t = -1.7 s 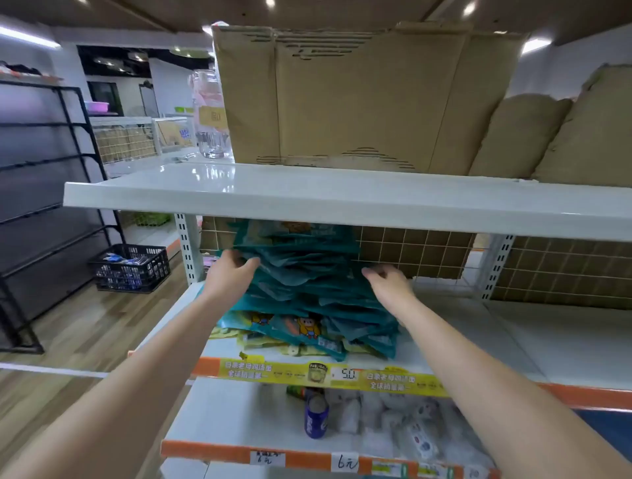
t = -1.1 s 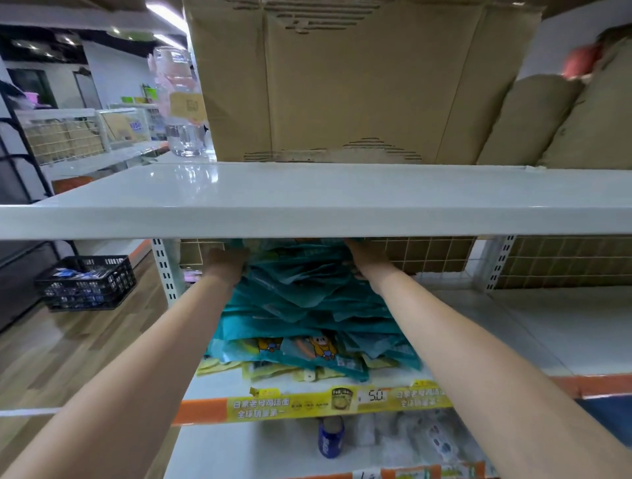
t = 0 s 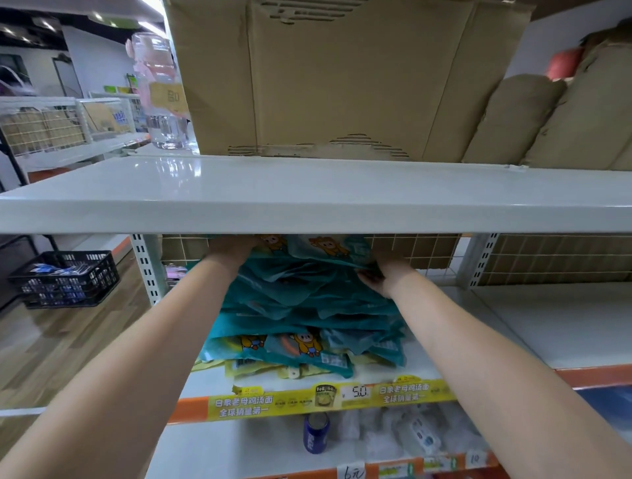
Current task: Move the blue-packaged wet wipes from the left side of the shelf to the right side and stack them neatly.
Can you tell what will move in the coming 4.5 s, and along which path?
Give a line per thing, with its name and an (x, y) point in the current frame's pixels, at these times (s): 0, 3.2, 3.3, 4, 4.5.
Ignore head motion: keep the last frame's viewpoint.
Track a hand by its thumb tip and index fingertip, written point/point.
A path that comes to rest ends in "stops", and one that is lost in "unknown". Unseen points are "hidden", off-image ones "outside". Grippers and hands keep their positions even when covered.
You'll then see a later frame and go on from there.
teal packet with pale blue ring: (331, 248) outside outside outside outside
teal packet with yellow ring: (265, 243) outside outside outside outside
left hand: (268, 234)/(251, 236) (600, 322)/(607, 318) (628, 327)/outside outside outside
right hand: (367, 253)/(363, 258) outside outside outside outside

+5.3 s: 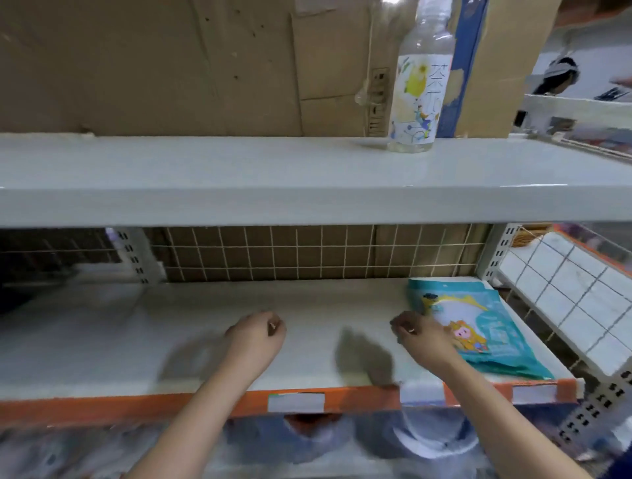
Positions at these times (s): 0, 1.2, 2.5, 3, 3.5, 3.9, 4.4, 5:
left hand: (279, 320)/(278, 325) outside outside outside outside outside outside outside
right hand: (395, 325)/(391, 327) outside outside outside outside outside outside outside

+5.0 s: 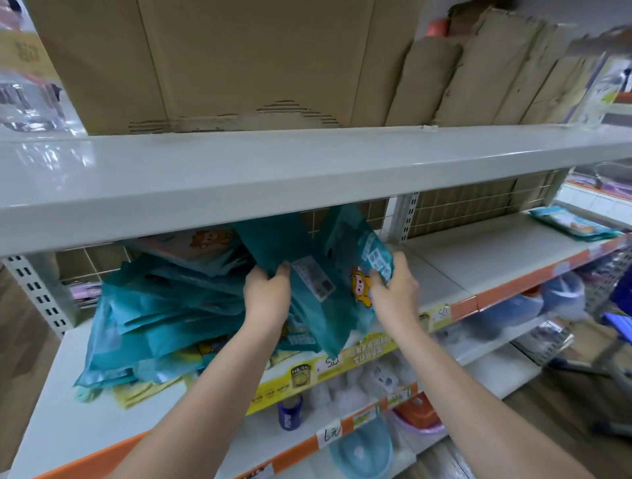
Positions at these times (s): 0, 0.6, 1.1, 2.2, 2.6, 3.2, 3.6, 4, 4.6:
teal packet with gray ring: (357, 262) (389, 244) (440, 236) (548, 242) (573, 226) (600, 213) (593, 218) (593, 221) (596, 238)
teal packet with dark gray ring: (299, 281) (348, 271) (388, 268) hidden hidden (554, 218) (589, 211) (607, 202) (598, 210)
left hand: (283, 257)/(283, 255) (361, 283)/(332, 266) (364, 262)/(342, 265) unknown
right hand: (374, 270)/(378, 265) (385, 263)/(388, 254) (442, 255)/(445, 249) (569, 248)/(575, 244) (593, 232)/(598, 229) (621, 217)/(618, 219) (617, 221)/(622, 220) (612, 223)/(600, 225) (606, 222)/(604, 221)

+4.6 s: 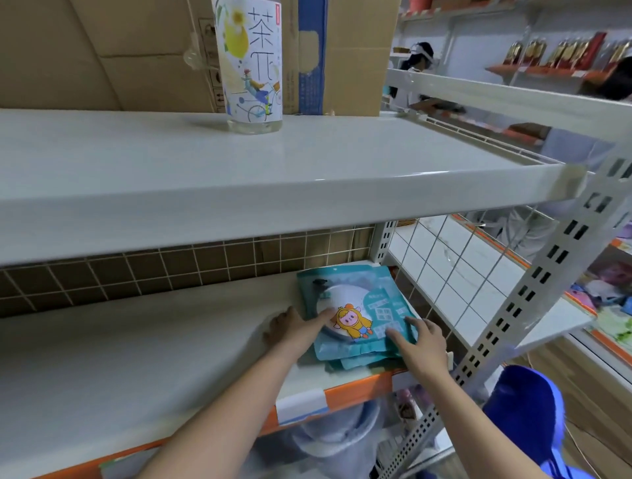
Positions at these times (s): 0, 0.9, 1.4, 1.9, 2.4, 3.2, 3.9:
teal packet with dark gray ring: (354, 309) (332, 312) stops
left hand: (335, 308)/(297, 312) outside unknown
right hand: (388, 328)/(406, 319) outside outside outside outside unknown

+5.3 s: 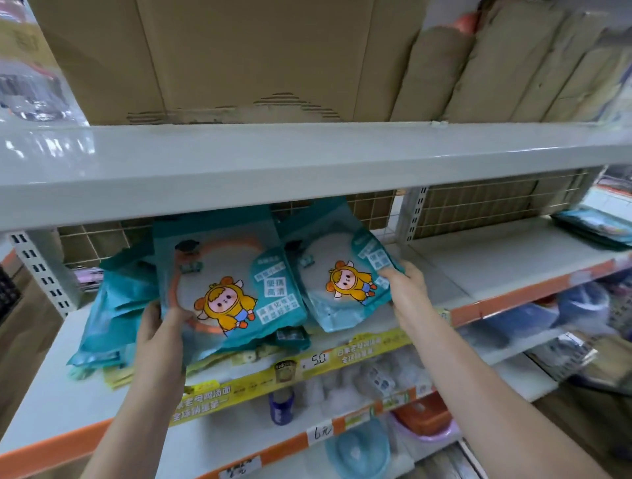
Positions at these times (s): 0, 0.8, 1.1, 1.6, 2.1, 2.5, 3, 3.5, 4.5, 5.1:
teal packet with blue-gray ring: (339, 265) (502, 282) (545, 276) (571, 251) (581, 236) (608, 219) (618, 218) (628, 223) outside hidden
teal packet with orange ring: (227, 283) (402, 288) (447, 283) (469, 257) (493, 242) (533, 237) (570, 231) (588, 215) (586, 226) (586, 226)
left hand: (190, 306)/(179, 288) (402, 309)/(391, 299) (454, 298)/(438, 287) (478, 261)/(467, 262) (503, 242)/(495, 244) (553, 240)/(547, 238) (592, 234)/(595, 228) (611, 215)/(603, 212) (586, 223)/(578, 223) (541, 269)/(548, 269)
right hand: (379, 271)/(385, 262) (540, 288)/(542, 277) (587, 286)/(587, 275) (607, 260)/(611, 251) (615, 243)/(615, 238) outside outside outside outside (582, 233)/(574, 235)

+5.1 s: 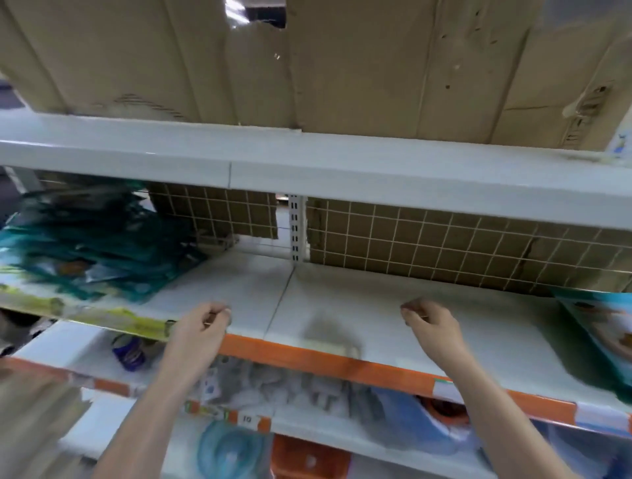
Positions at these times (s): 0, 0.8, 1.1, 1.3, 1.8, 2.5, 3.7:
teal packet with orange ring: hidden (75, 199) (75, 199) (75, 199) (75, 199) (108, 225) (135, 247)
teal packet with orange ring: hidden hidden hidden hidden outside (14, 196) (12, 211)
left hand: (224, 312)/(232, 316) (25, 284)/(34, 286) (5, 250)/(14, 251) outside (1, 210)/(2, 218) (40, 194)/(23, 192) outside/(5, 190)
right hand: (406, 310)/(399, 309) (212, 268)/(210, 269) (173, 239)/(175, 242) (146, 231)/(150, 233) (72, 198)/(88, 218) (123, 229)/(119, 231) (132, 259)/(148, 254)

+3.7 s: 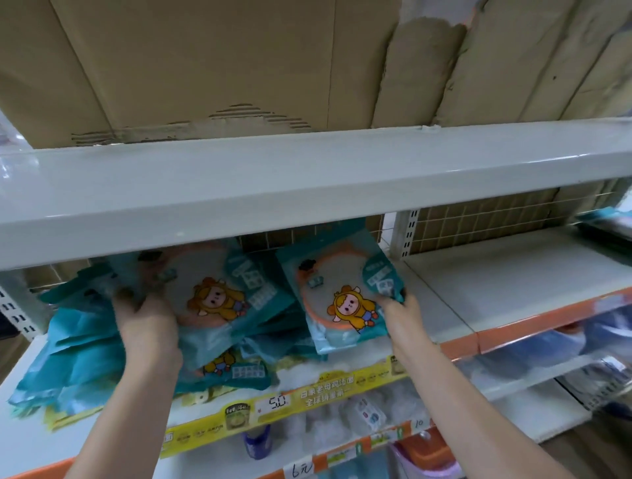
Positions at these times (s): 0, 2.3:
teal packet with orange ring: (342, 286) outside
teal packet with orange ring: (202, 293) (551, 259)
left hand: (153, 279)/(138, 269) (520, 252)/(519, 263)
right hand: (373, 297)/(379, 287) outside

